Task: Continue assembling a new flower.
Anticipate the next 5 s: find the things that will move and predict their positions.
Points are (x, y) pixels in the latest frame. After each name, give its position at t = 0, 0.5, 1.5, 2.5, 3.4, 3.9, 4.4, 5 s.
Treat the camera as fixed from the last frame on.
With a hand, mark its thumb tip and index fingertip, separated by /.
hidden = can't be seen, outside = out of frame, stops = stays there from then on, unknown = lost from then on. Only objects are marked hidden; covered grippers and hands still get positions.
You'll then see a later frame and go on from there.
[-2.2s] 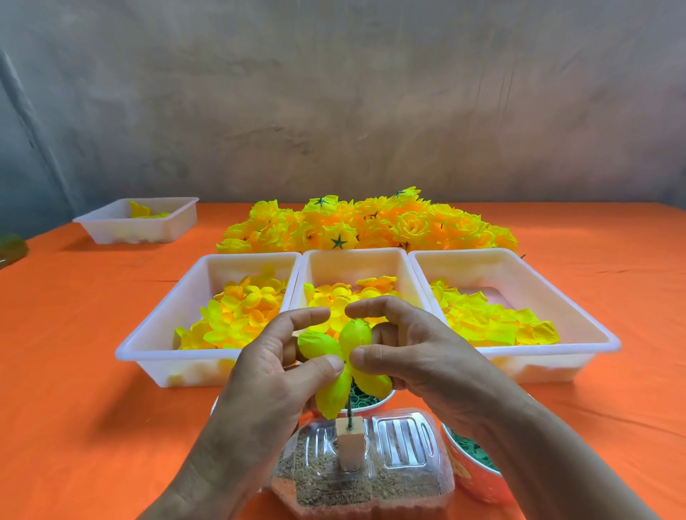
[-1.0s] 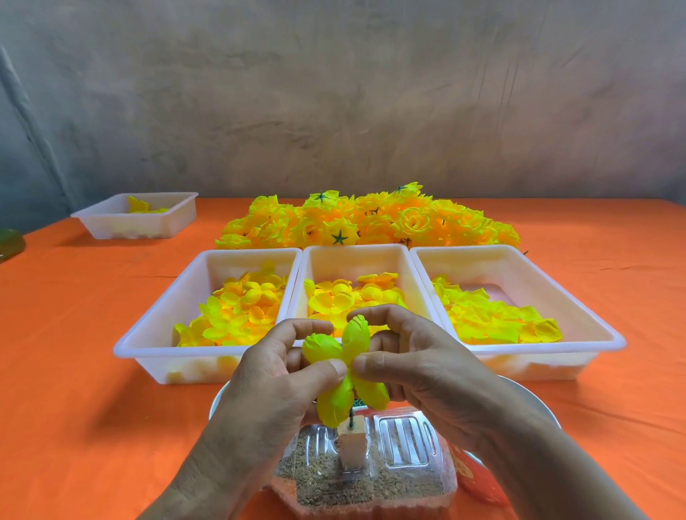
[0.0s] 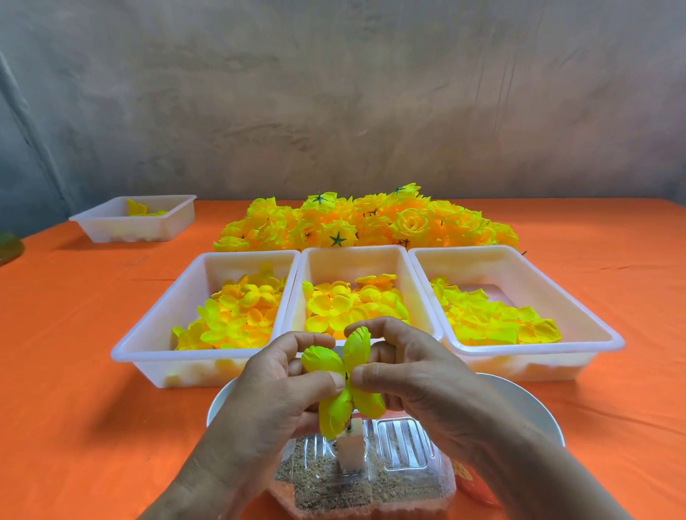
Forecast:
small yellow four-petal piece: (346, 380) (348, 406) (349, 424) (345, 430) stops
green plastic spacer ring: hidden hidden hidden hidden hidden (366, 363) (363, 345) (343, 377)
left hand: (340, 382)/(338, 345) (345, 413)/(348, 378) (343, 417)/(340, 398) (312, 318)/(313, 324) stops
right hand: (347, 380)/(339, 339) (345, 399)/(343, 373) (350, 411)/(352, 387) (370, 372)/(370, 381) (369, 372)/(346, 372) (362, 369)/(351, 356) (356, 366)/(355, 343) (343, 388)/(328, 373)

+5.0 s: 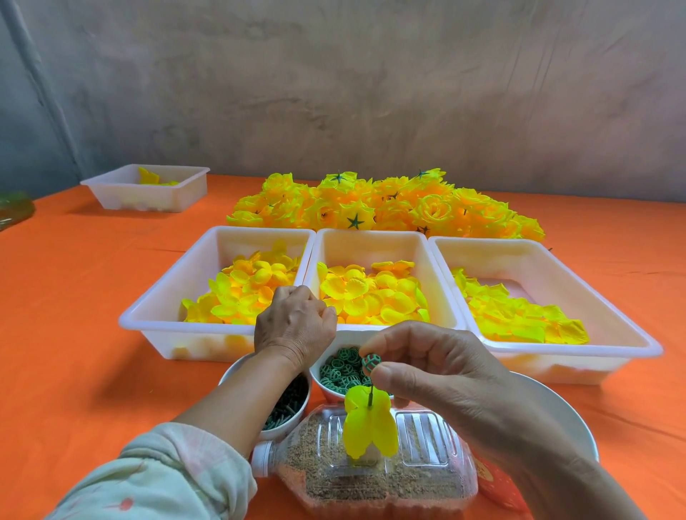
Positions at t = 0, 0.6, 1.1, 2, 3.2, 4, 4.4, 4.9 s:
green plastic spacer ring: (372, 363) (370, 362) (370, 365) (371, 399) (369, 404) (371, 401) stops
left hand: (327, 298)/(323, 309) (326, 298)/(322, 309) (326, 298)/(323, 310) (324, 298)/(324, 312) (331, 303)/(329, 312) (376, 416)/(370, 391) (378, 411)/(367, 403) (377, 411)/(365, 404)
right hand: (372, 375)/(357, 358) (374, 375)/(357, 363) (374, 375)/(358, 364) (373, 413)/(356, 379) (357, 428)/(353, 396) (375, 403)/(377, 408) stops

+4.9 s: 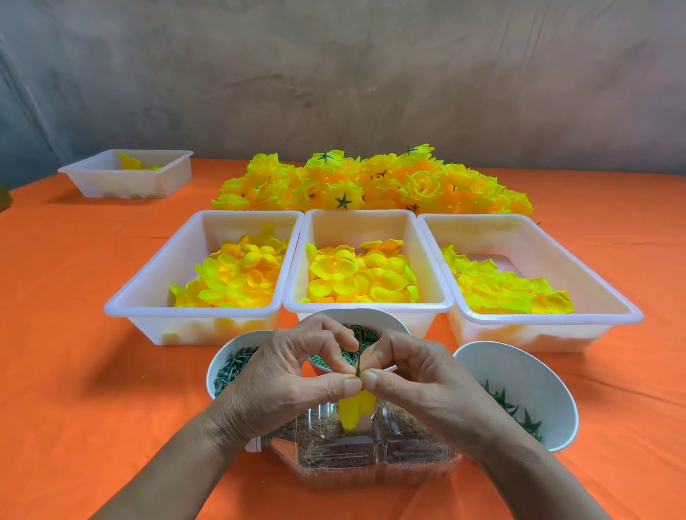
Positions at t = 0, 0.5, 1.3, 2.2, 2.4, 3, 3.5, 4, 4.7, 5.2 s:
large yellow four-petal piece: hidden hidden hidden hidden (386, 269) (371, 265) (372, 264) (369, 252) (364, 256) (358, 253)
left hand: (364, 385)/(353, 378) (375, 396)/(377, 352) (375, 391)/(379, 381) (330, 310)/(345, 308) (338, 264)/(341, 267) (362, 267)/(360, 268) (362, 260)/(344, 270) (371, 238)/(346, 265) (372, 262)/(364, 250) (358, 259)/(358, 252)
right hand: (362, 376)/(364, 383) (377, 356)/(380, 359) (368, 354)/(360, 357) (391, 271)/(389, 257) (403, 257)/(393, 247) (383, 246)/(383, 241) (387, 252)/(385, 236) (382, 248)/(392, 253) (380, 249)/(387, 253) (372, 277)/(359, 255)

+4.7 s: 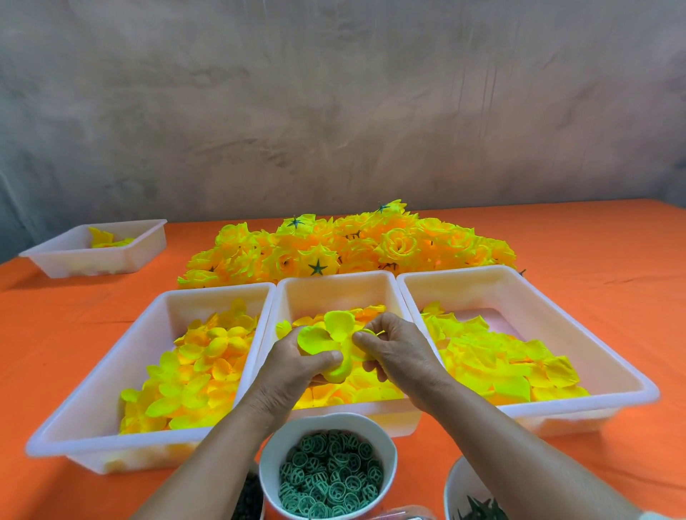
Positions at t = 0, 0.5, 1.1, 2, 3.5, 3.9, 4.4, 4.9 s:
large yellow four-petal piece: (337, 343) (330, 339) (342, 346) (346, 354) (333, 345) (316, 325) (309, 374) (311, 507)
left hand: (345, 352)/(336, 333) (331, 344)/(331, 334) (342, 343)/(335, 330) (340, 345)/(334, 348) (328, 351)/(312, 334) (315, 331)/(292, 301) (298, 381)/(275, 319) (298, 519)/(286, 408)
right hand: (354, 332)/(362, 336) (347, 368)/(328, 347) (345, 333)/(347, 346) (344, 332)/(356, 354) (359, 317)/(355, 307) (344, 303)/(350, 300) (309, 363)/(309, 327) outside/(321, 416)

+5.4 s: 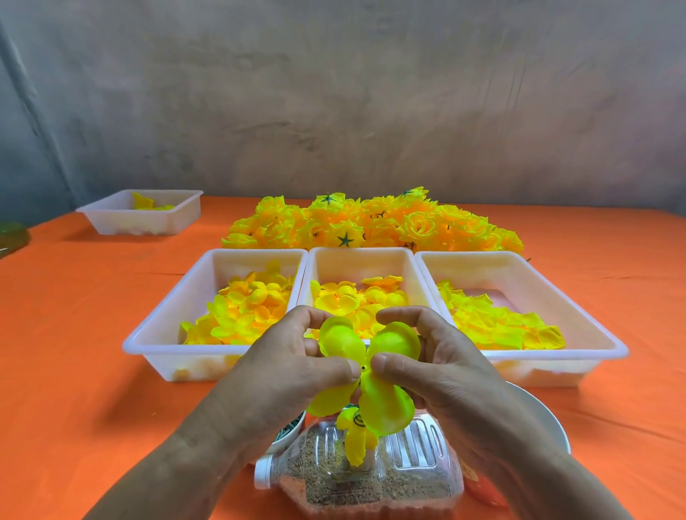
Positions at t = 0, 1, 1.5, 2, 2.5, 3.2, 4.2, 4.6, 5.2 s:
large yellow four-petal piece: (364, 368) (362, 377) (363, 379) (363, 386) (361, 409) (359, 416) (364, 432) stops
left hand: (358, 373)/(347, 326) (358, 379)/(352, 332) (361, 385)/(353, 334) (359, 384)/(357, 347) (355, 407)/(357, 372) (348, 412)/(347, 387) (352, 376)/(349, 362) (340, 324)/(341, 319) (351, 313)/(352, 312)
right hand: (365, 362)/(370, 315) (368, 376)/(364, 327) (374, 381)/(367, 329) (373, 387)/(365, 336) (373, 411)/(361, 368) (373, 417)/(364, 380) (396, 399)/(396, 391) (401, 363)/(402, 363) (398, 282)/(393, 287)

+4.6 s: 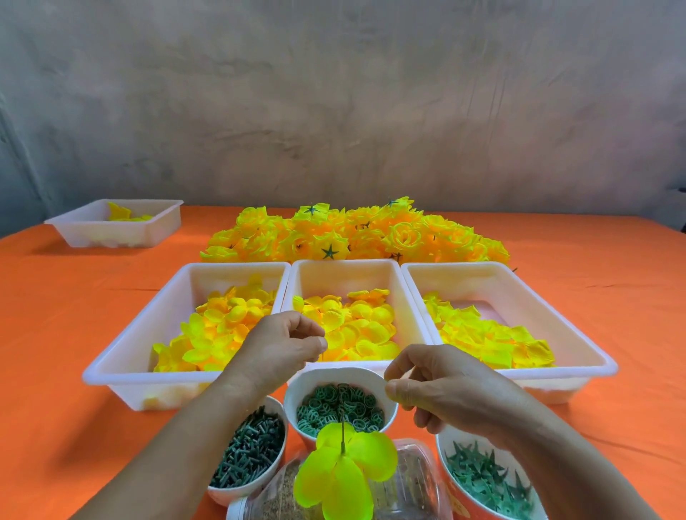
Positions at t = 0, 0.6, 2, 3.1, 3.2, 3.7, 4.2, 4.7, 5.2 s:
large yellow four-petal piece: hidden hidden (331, 312) (351, 295) (349, 293) (340, 332) (340, 396) (345, 400) (343, 407)
left hand: (322, 343)/(323, 338) (335, 328)/(336, 327) (319, 309)/(323, 312) (320, 268)/(328, 285) (332, 271)/(332, 273) (352, 352)/(322, 279) (339, 401)/(328, 344) (347, 412)/(332, 353) (338, 420)/(331, 358)
right hand: (386, 386)/(387, 386) (384, 294)/(380, 299) (327, 301)/(343, 292) (349, 296)/(347, 279) (346, 294)/(343, 274) (344, 331)/(330, 333) (335, 388)/(334, 402) (343, 397)/(335, 408) (346, 400)/(330, 404)

